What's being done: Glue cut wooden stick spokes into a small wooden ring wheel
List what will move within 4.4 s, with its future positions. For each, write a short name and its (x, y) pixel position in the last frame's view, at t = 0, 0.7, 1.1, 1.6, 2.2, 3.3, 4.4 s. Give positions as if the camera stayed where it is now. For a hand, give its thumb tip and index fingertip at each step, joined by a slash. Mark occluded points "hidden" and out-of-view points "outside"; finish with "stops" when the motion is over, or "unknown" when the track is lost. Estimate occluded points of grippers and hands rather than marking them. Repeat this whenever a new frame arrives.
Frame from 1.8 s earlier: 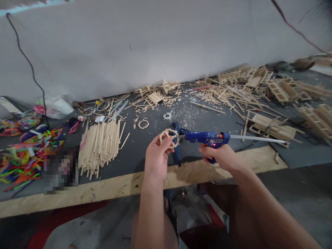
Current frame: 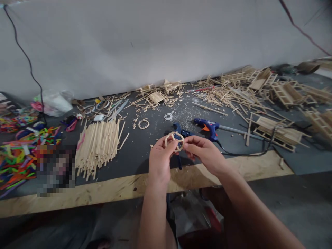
small wooden ring wheel with spokes: (174, 142) (174, 141) (176, 139) (181, 138) (184, 136) (184, 136) (179, 145)
right hand: (183, 145)/(182, 146) (182, 146)/(181, 147) (184, 143)/(184, 144) (190, 136)/(188, 137) (188, 134)/(186, 138) (188, 137)/(188, 139) (186, 148)/(186, 135)

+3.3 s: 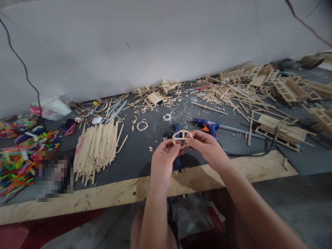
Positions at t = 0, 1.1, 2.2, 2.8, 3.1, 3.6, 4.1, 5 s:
small wooden ring wheel with spokes: (183, 138) (178, 148) (170, 142) (181, 136) (183, 135) (182, 138) (171, 134) (171, 134)
blue hot glue gun: (207, 126) (207, 126) (219, 118) (210, 118) (201, 121) (198, 123) (205, 135) (201, 137)
left hand: (179, 144)/(178, 141) (173, 142)/(174, 143) (163, 141)/(163, 139) (174, 136)/(174, 135) (178, 136)/(178, 136) (179, 136)/(181, 136) (167, 134)/(170, 134) (168, 134)/(170, 134)
right hand: (186, 139)/(187, 142) (184, 151)/(184, 137) (210, 130)/(214, 126) (200, 125)/(200, 123) (189, 131)/(191, 130) (187, 133)/(189, 132) (195, 142)/(199, 147) (193, 146)/(199, 154)

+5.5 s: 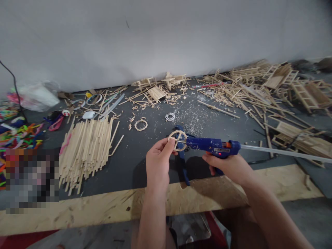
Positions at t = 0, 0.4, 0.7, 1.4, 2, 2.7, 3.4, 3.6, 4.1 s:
small wooden ring wheel with spokes: (177, 140) (178, 141) (179, 143) (187, 145) (188, 145) (188, 146) (188, 145) (190, 143) (191, 148)
blue hot glue gun: (214, 147) (228, 137) (218, 126) (216, 130) stops
left hand: (174, 140)/(176, 140) (174, 141)/(175, 140) (175, 143)/(176, 142) (183, 144)/(184, 143) (184, 145)/(186, 143) (185, 145)/(187, 144) (184, 145)/(186, 143) (184, 147)/(182, 143) (185, 152)/(183, 149)
right hand: (203, 157)/(209, 165) (214, 146)/(218, 147) (217, 128)/(213, 131) (202, 151)/(198, 143) (190, 148)/(188, 151) (190, 148)/(189, 152) (190, 147)/(189, 151) (192, 146)/(191, 149) (194, 151)/(191, 152)

